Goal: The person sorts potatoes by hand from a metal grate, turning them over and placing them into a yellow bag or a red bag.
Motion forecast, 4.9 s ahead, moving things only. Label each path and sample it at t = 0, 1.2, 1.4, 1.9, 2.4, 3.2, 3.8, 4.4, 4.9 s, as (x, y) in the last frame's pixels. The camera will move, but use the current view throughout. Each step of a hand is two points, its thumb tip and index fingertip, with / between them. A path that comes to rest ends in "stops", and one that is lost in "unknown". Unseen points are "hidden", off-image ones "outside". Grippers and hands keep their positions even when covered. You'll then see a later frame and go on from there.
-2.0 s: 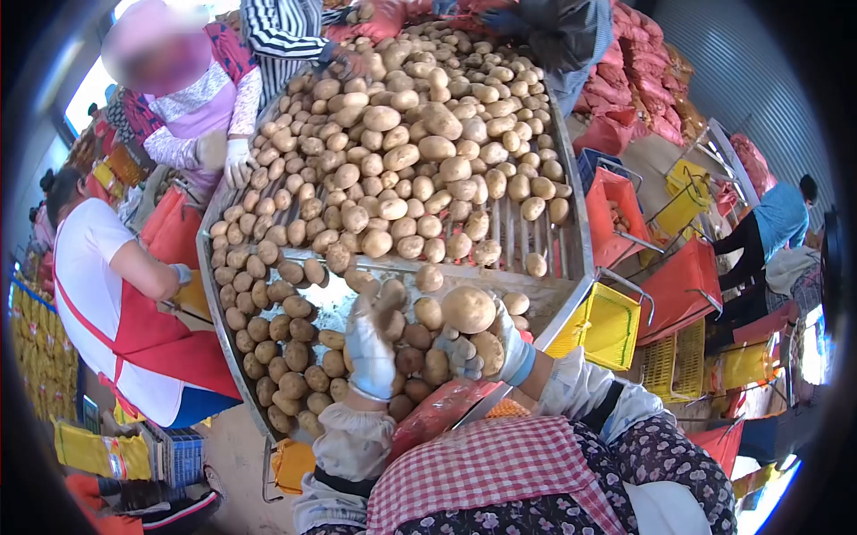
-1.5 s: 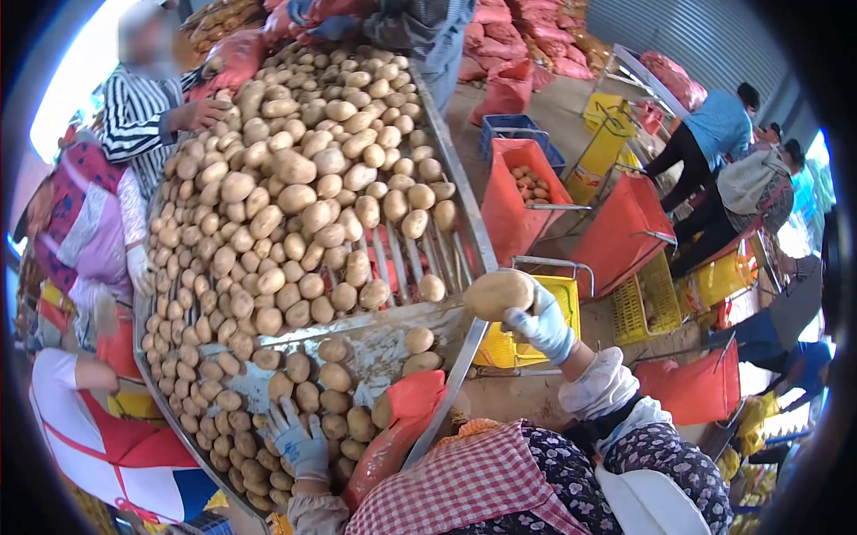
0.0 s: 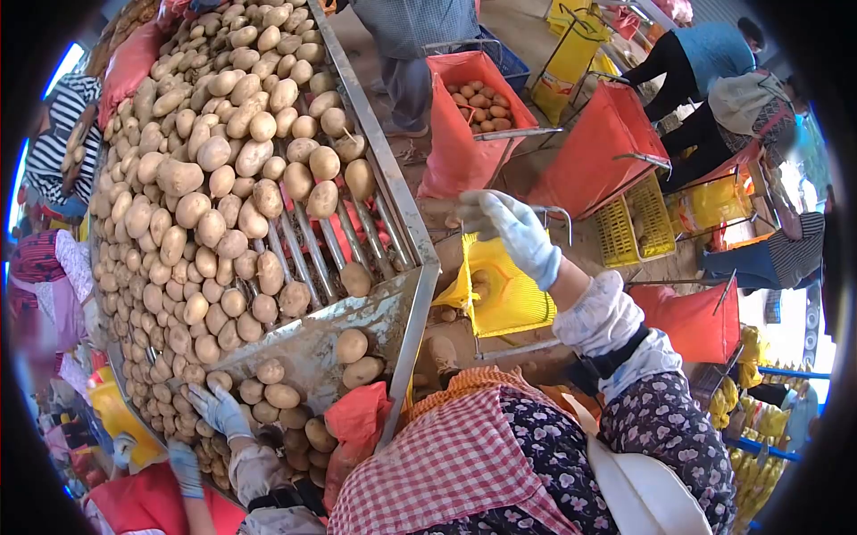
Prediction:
left hand: (210, 383)/(188, 382) (327, 292)/(310, 263) (328, 292)/(305, 265) (321, 296)/(306, 269) (325, 291)/(304, 263) (266, 451)/(259, 435) (240, 394)/(229, 373) (286, 387)/(263, 365) (300, 343)/(259, 290)
right hand: (487, 196)/(464, 195) (471, 273)/(474, 269) unknown

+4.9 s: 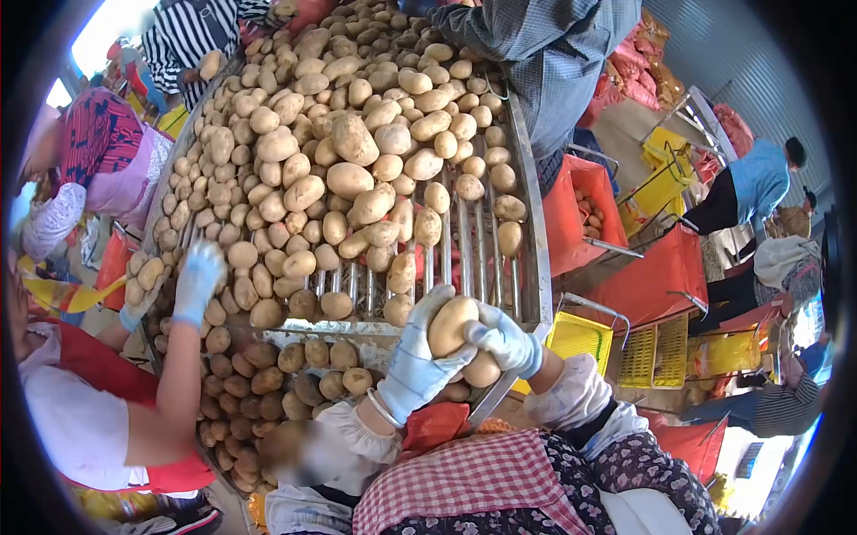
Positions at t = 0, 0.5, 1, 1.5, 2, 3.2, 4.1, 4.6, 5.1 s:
pair of potatoes: (462, 340) (590, 350) hidden hidden hidden hidden hidden hidden hidden
blemished oval potato: hidden hidden (423, 266) (348, 304) (444, 303) (412, 335) (445, 361) (477, 354) hidden
left hand: (472, 343)/(438, 284) (369, 285)/(358, 252) (395, 242)/(372, 196) (346, 282)/(346, 275) (340, 343)/(316, 309) (329, 383)/(289, 356) (350, 419)/(324, 395) (358, 469)/(349, 444) (296, 423)/(259, 402)
right hand: (468, 331)/(440, 313) (606, 330)/(579, 322) (487, 260)/(495, 232) (411, 271)/(412, 241) (454, 273)/(427, 271) (433, 340)/(393, 311) (446, 323)/(417, 345) (477, 324)/(458, 331) (415, 376)/(401, 352)

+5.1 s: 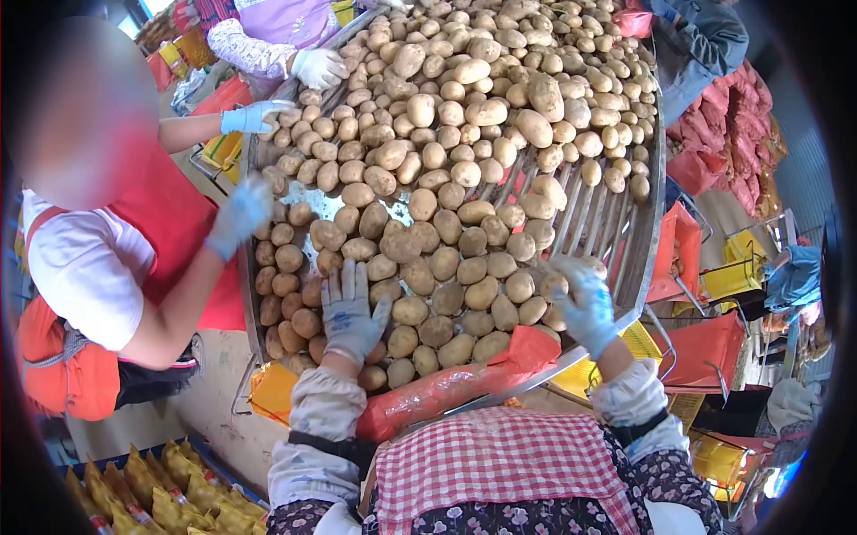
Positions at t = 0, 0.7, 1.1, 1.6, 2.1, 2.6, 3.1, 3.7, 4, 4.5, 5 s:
left hand: (387, 303)/(361, 265) (356, 385)/(333, 349) (360, 374)/(338, 343) (353, 364)/(335, 329) (350, 344)/(326, 313) (395, 296)/(390, 274) (412, 338)/(408, 298) (391, 345)/(372, 297) (382, 346)/(368, 311) (378, 311)/(360, 280) (411, 301)/(396, 266)
right hand: (554, 290)/(554, 262) (434, 357)/(423, 330) (406, 371)/(382, 338) (415, 348)/(397, 318) (471, 276)/(477, 236) (476, 300)/(479, 276) (601, 248)/(600, 243) (571, 297)/(578, 288) (567, 274)/(576, 271) (467, 288)/(473, 283) (469, 307)/(456, 303)

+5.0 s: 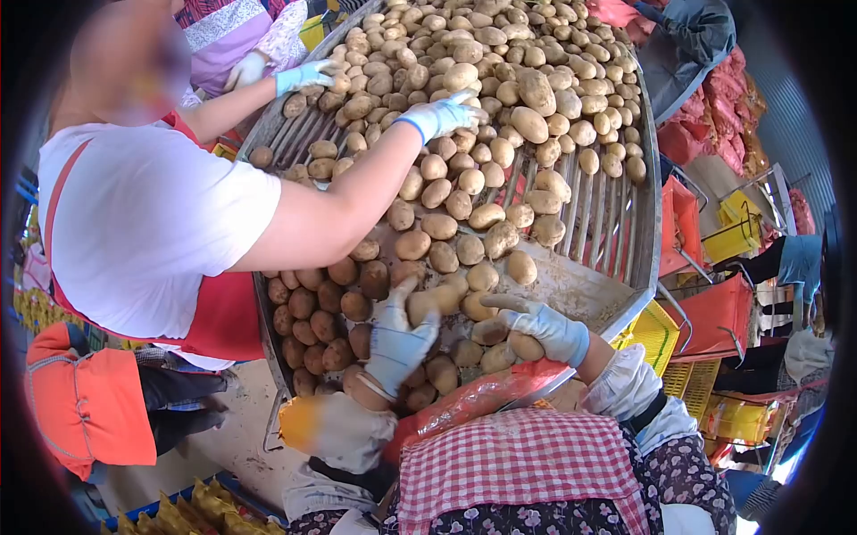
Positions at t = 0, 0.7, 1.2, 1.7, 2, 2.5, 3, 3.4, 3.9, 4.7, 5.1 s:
handful of potatoes: (493, 329) (543, 343) (662, 275) hidden hidden hidden hidden hidden hidden hidden hidden
large oval potato: hidden hidden hidden hidden hidden hidden (447, 337) (447, 337) (456, 261) (615, 245) (674, 323)
round potato: hidden hidden hidden hidden hidden hidden hidden (552, 184) (520, 216) (594, 262) (668, 340)
left hand: (438, 317)/(417, 283) (516, 296)/(537, 297) (478, 324)/(489, 334) (296, 511)/(309, 506) (364, 474)/(384, 480) (436, 273)/(411, 238) (447, 343)/(419, 307) (487, 280)/(453, 250) (437, 230)/(452, 215) (467, 310)/(446, 274) (508, 289)/(502, 258)
right hand: (501, 316)/(483, 312) (538, 322)/(520, 344) (675, 258)/(658, 255) (581, 225)/(576, 200) (506, 253)/(501, 219) (512, 181)/(515, 151) (511, 185)/(493, 171) (556, 155)/(552, 150) (523, 165)/(493, 185) (646, 228)/(602, 228) (700, 310)/(684, 308)

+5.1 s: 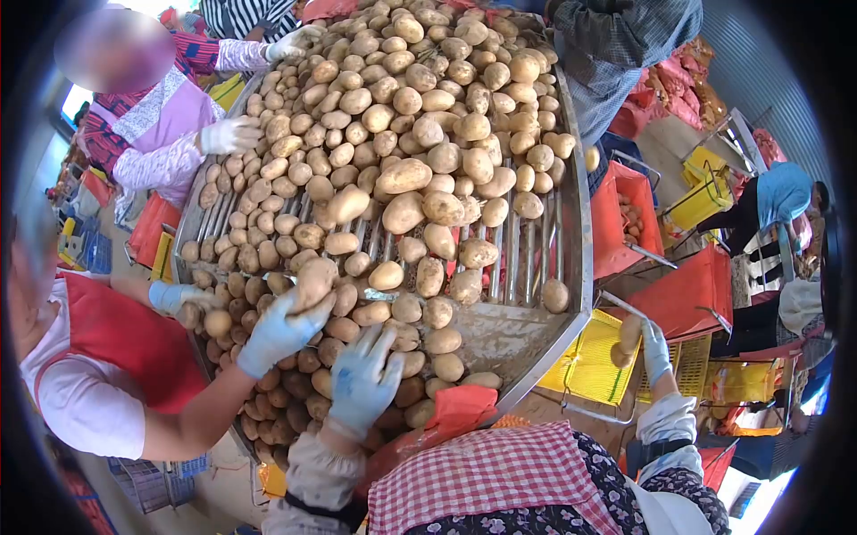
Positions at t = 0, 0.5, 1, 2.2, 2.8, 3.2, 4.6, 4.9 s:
pair of large potatoes: hidden hidden hidden (468, 295) (621, 337) hidden hidden hidden
handful of large potatoes: hidden hidden hidden hidden hidden hidden (434, 241) (428, 222)
left hand: (395, 362)/(384, 333) (428, 322)/(426, 301) (415, 224)/(389, 191) (428, 294)/(428, 261) (416, 338)/(412, 316) (449, 266)/(432, 231) (399, 222)/(385, 208) (394, 222)/(405, 210)
right hand: (656, 316)/(637, 315) (470, 287)/(471, 265) (464, 198)/(472, 161) (478, 275)/(452, 266) (639, 326)/(621, 313) (542, 266)/(549, 237) (434, 223)/(437, 219) (443, 220)/(448, 211)

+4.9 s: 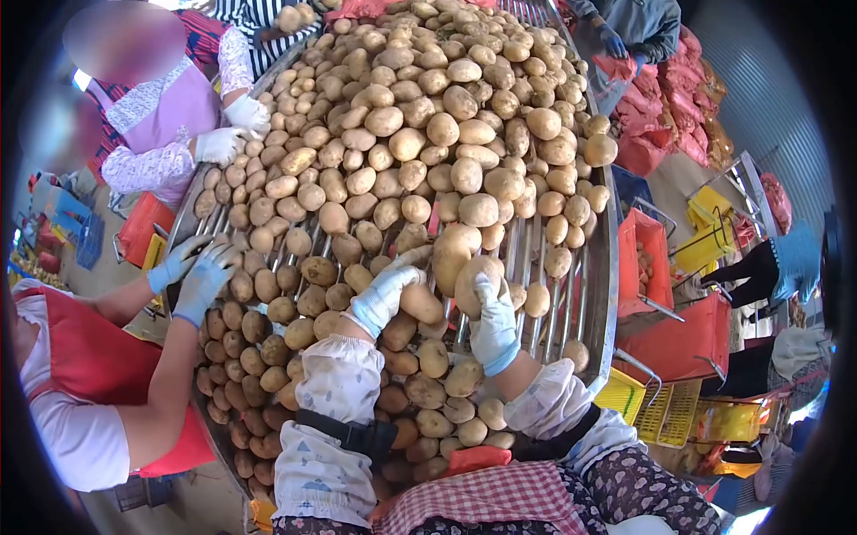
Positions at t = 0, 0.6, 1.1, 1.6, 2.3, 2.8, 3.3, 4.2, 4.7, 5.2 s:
handful of large potatoes: (458, 274) (555, 359) hidden hidden hidden hidden hidden hidden hidden hidden
large pale potato: hidden hidden hidden hidden (469, 311) (462, 412) (439, 415) (464, 433) (461, 428) (459, 426)
brown potato: hidden hidden hidden hidden (535, 315) (501, 382) (495, 435) (502, 468) (501, 469) hidden
left hand: (420, 270)/(431, 254) (534, 343)/(541, 319) (505, 348)/(497, 311) (441, 359)/(434, 338) (447, 289)/(483, 303) (431, 393)/(474, 402) (416, 419)/(447, 408) (482, 444)/(440, 406) (451, 429)/(445, 404) (448, 434)/(434, 403)
right hand: (479, 278)/(480, 264) (614, 343)/(574, 331) (663, 383)/(669, 370) (477, 286)/(486, 250) (558, 289)/(533, 286) (502, 379)/(498, 347) (502, 387)/(468, 395) (482, 444)/(465, 406) (473, 445)/(471, 403) (460, 449)/(469, 403)

